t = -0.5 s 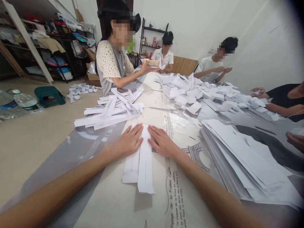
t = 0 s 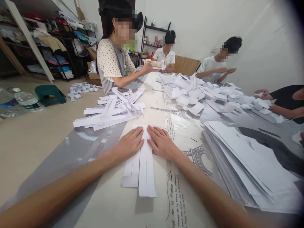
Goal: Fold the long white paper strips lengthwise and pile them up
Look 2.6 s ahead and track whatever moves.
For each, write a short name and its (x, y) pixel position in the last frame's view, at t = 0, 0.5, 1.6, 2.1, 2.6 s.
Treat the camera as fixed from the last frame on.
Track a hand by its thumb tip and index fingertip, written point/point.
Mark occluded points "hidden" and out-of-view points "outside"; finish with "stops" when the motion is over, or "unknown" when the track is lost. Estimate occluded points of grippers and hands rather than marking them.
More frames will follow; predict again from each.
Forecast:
long white folded paper strip: (146, 160) (146, 155) stops
left hand: (144, 140)/(145, 131) (142, 138)/(145, 131) (141, 128)/(145, 126) (133, 203)/(144, 188) (135, 207)/(150, 187)
right hand: (149, 140)/(147, 129) (147, 189)/(142, 169) (144, 183)/(146, 179) (144, 183)/(147, 178) (155, 177)/(150, 174)

